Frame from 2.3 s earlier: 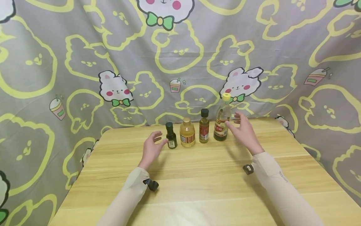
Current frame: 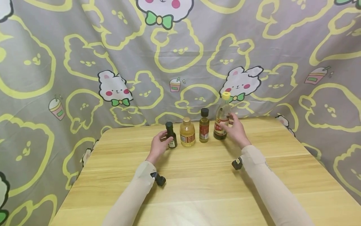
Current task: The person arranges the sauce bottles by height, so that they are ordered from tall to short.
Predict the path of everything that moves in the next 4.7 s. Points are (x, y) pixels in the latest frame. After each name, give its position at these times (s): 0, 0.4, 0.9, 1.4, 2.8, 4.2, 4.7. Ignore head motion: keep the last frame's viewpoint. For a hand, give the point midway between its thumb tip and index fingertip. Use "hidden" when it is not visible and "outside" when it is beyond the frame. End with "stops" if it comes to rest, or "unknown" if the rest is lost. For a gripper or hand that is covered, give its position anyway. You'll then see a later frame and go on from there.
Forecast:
tall bottle with yellow cap: (222, 118) (221, 116) (219, 113) stops
right hand: (226, 118) (224, 116) (223, 113) (222, 112) (224, 106) (213, 117) (210, 119)

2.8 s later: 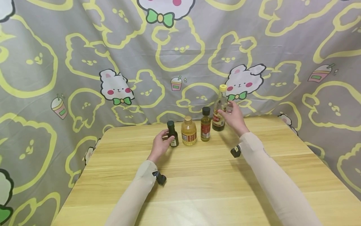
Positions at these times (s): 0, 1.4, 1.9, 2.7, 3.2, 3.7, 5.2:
right hand: (225, 104) (214, 116) (211, 118) (209, 120) (208, 120) (208, 120) (206, 115)

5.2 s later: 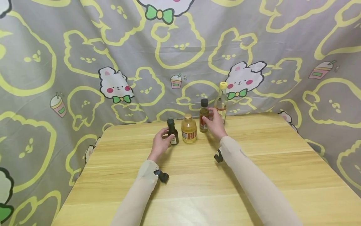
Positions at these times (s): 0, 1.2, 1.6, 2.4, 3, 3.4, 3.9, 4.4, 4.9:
right hand: (206, 113) (207, 111) (206, 113) (195, 121) (190, 123) (191, 125) (191, 122) (190, 120) (190, 119)

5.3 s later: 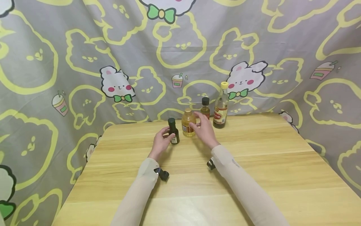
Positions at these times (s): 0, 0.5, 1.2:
right hand: (192, 118) (197, 123) (205, 129)

